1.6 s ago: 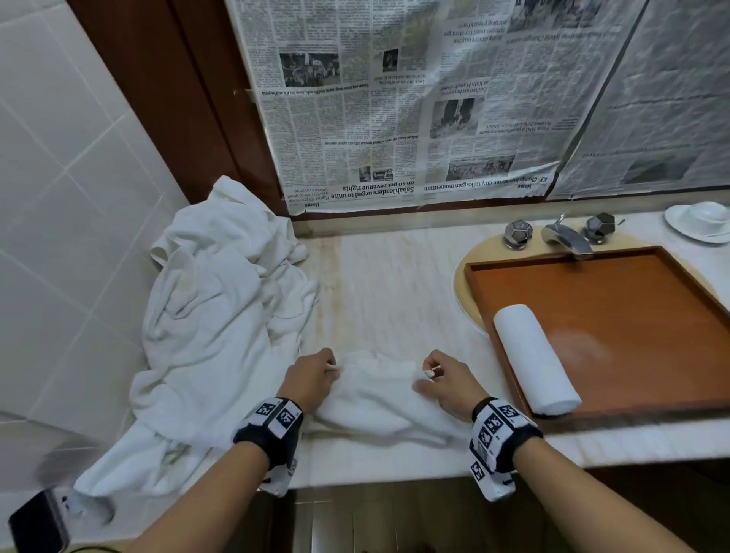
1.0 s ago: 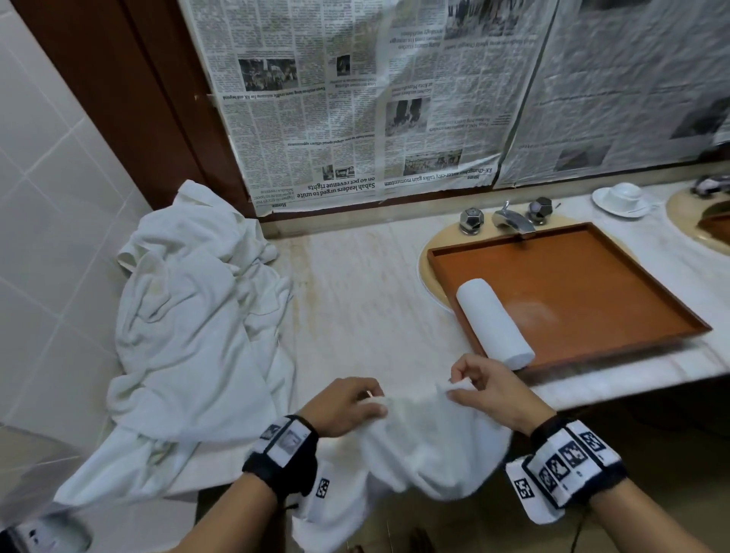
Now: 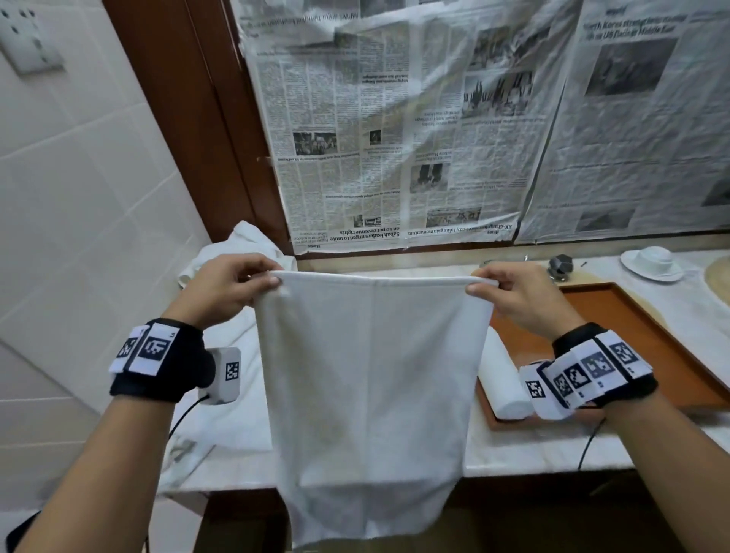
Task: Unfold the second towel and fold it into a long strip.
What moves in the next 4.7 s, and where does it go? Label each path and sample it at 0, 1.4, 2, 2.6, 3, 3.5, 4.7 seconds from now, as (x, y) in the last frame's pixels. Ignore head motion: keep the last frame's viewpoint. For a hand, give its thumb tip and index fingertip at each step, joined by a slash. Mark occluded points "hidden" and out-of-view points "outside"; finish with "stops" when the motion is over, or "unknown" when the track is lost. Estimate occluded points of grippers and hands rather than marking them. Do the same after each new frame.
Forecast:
white hand towel: (370, 399) (373, 335) (377, 345) (374, 343) (373, 347) stops
left hand: (277, 280)/(280, 281) (308, 246)/(303, 251) (322, 281)/(319, 279) (355, 304)/(351, 295) (367, 299)/(363, 289) (339, 289)/(332, 281) (346, 318)/(334, 310)
right hand: (469, 288)/(470, 290) (430, 241)/(431, 244) (419, 269)/(416, 272) (385, 303)/(387, 291) (376, 297)/(381, 288) (388, 290)/(393, 280) (390, 318)/(401, 305)

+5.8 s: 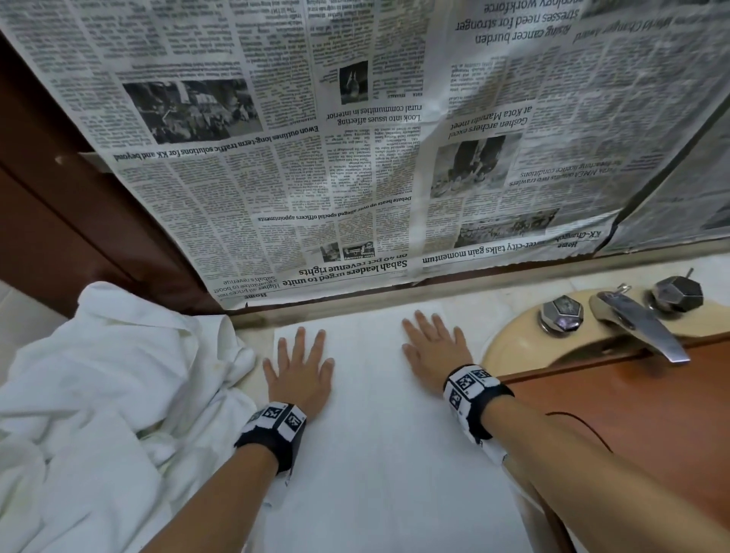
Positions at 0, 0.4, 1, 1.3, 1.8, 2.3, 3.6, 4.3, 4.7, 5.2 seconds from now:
white hand towel: (382, 450) (389, 457) (416, 483) (417, 482) (405, 479) (378, 485) (315, 431) (330, 503) (376, 521) (396, 544)
left hand: (327, 358)/(318, 331) (355, 351)/(341, 331) (464, 345)/(444, 333) (449, 342)/(444, 339) (439, 335)/(432, 338) (378, 340)/(368, 330) (255, 360)/(260, 344) (282, 371)/(276, 357) (327, 371)/(311, 357) (342, 469)/(328, 436)
right hand: (409, 344)/(408, 319) (435, 368)/(449, 343) (472, 425)/(476, 416) (472, 416)/(478, 400) (465, 425)/(472, 431) (437, 458)/(439, 460) (263, 474)/(268, 469) outside/(393, 538) outside outside

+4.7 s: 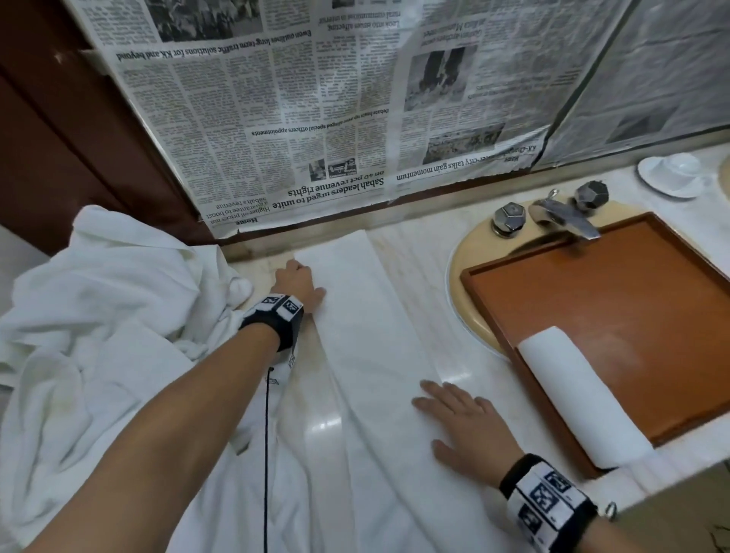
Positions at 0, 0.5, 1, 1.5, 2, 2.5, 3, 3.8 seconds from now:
white hand towel: (382, 388) (401, 397) (397, 387) (393, 387) (402, 407) (404, 425) (421, 417) (418, 426)
left hand: (321, 285)/(302, 278) (347, 356)/(330, 337) (343, 381)/(338, 360) (351, 384)/(338, 367) (347, 389)/(341, 381) (347, 398)/(338, 383) (380, 429)/(371, 409) (374, 451)/(369, 442)
right hand: (435, 449)/(412, 406) (430, 487)/(432, 458) (388, 438)/(386, 422) (382, 433)/(383, 430) (421, 524)/(429, 522) outside/(386, 545) (430, 535)/(425, 516) outside

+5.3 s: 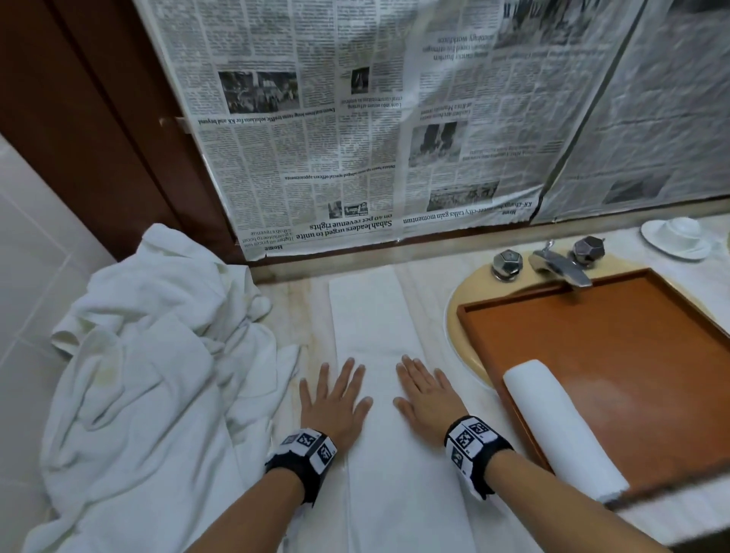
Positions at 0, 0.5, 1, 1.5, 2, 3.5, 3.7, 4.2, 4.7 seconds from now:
white hand towel: (386, 410) (387, 393) (390, 398) (389, 403) (389, 402) (384, 419) (387, 418) (394, 424) (398, 427)
left hand: (369, 396)/(359, 366) (359, 353)/(346, 328) (371, 398)/(356, 367) (361, 363)/(349, 337) (367, 406)/(357, 376) (382, 524)/(371, 472) (370, 523)/(364, 475) outside outside
right hand: (401, 393)/(402, 361) (386, 346)/(386, 320) (405, 392)/(397, 361) (391, 357)/(391, 331) (406, 400)/(401, 369) (426, 543)/(423, 481) (431, 529)/(425, 479) outside outside

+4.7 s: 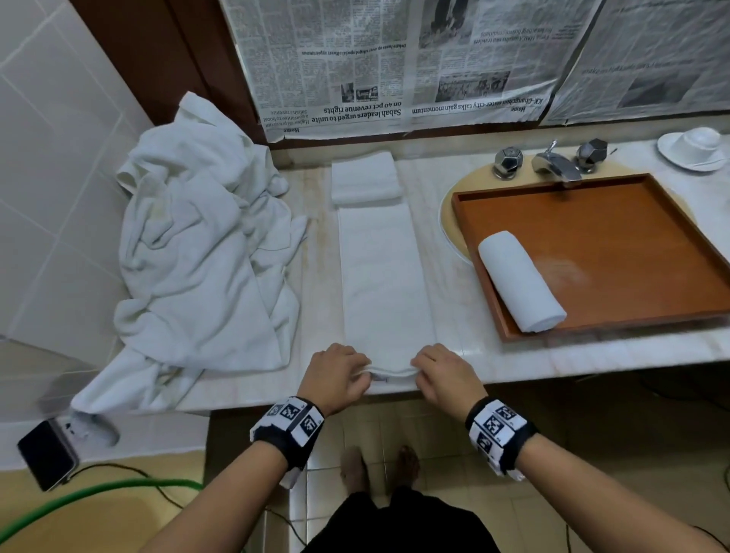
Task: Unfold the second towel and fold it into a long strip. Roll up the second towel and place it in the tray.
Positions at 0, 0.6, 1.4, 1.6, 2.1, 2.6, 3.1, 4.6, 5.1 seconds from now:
white hand towel: (382, 268) (381, 264) (380, 261) (380, 257) (383, 255) (382, 249) (380, 256) stops
left hand: (368, 374)/(368, 367) (366, 346)/(360, 347) (368, 354)/(366, 347) (362, 338)/(359, 333) (363, 346)/(369, 340) (371, 317)/(363, 318) (367, 333)/(372, 327) (357, 326)/(360, 321) (376, 322)/(365, 317)
right hand: (418, 379)/(415, 370) (425, 349)/(416, 343) (419, 349)/(418, 346) (419, 333)/(416, 327) (418, 354)/(420, 346) (418, 316)/(409, 308) (411, 338)/(409, 324) (407, 340)/(404, 323) (408, 318)/(408, 310)

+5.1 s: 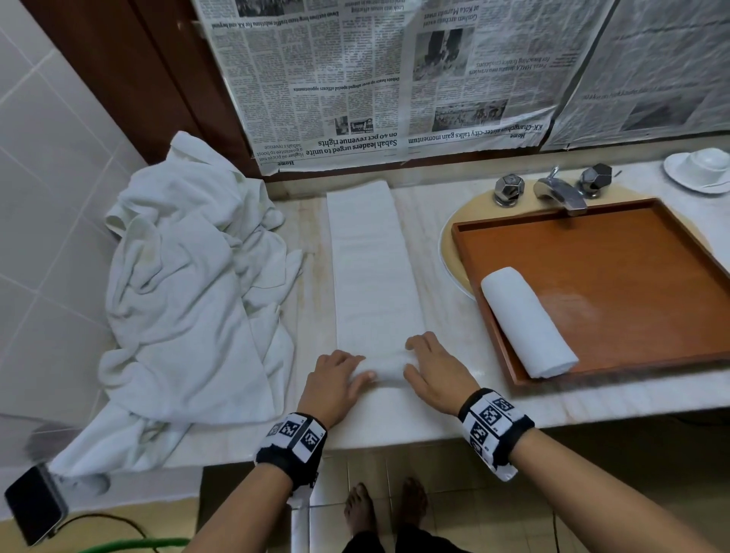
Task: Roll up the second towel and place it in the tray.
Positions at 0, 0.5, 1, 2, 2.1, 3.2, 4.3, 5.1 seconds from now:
white hand towel: (374, 294) (381, 304) (381, 303) (374, 310) (376, 313) (381, 325) (382, 342) (388, 352)
left hand: (373, 370)/(363, 360) (363, 365)/(364, 375) (386, 390)/(375, 362) (391, 383)/(378, 355) (393, 387)/(374, 350) (395, 394)/(379, 365) (389, 379)/(377, 365) (392, 393)/(378, 357)
right hand: (408, 364)/(409, 353) (407, 351)/(413, 355) (407, 365)/(403, 353) (422, 399)/(410, 373) (415, 390)/(408, 372) (404, 386)/(404, 362) (399, 397)/(402, 359) (393, 396)/(398, 374)

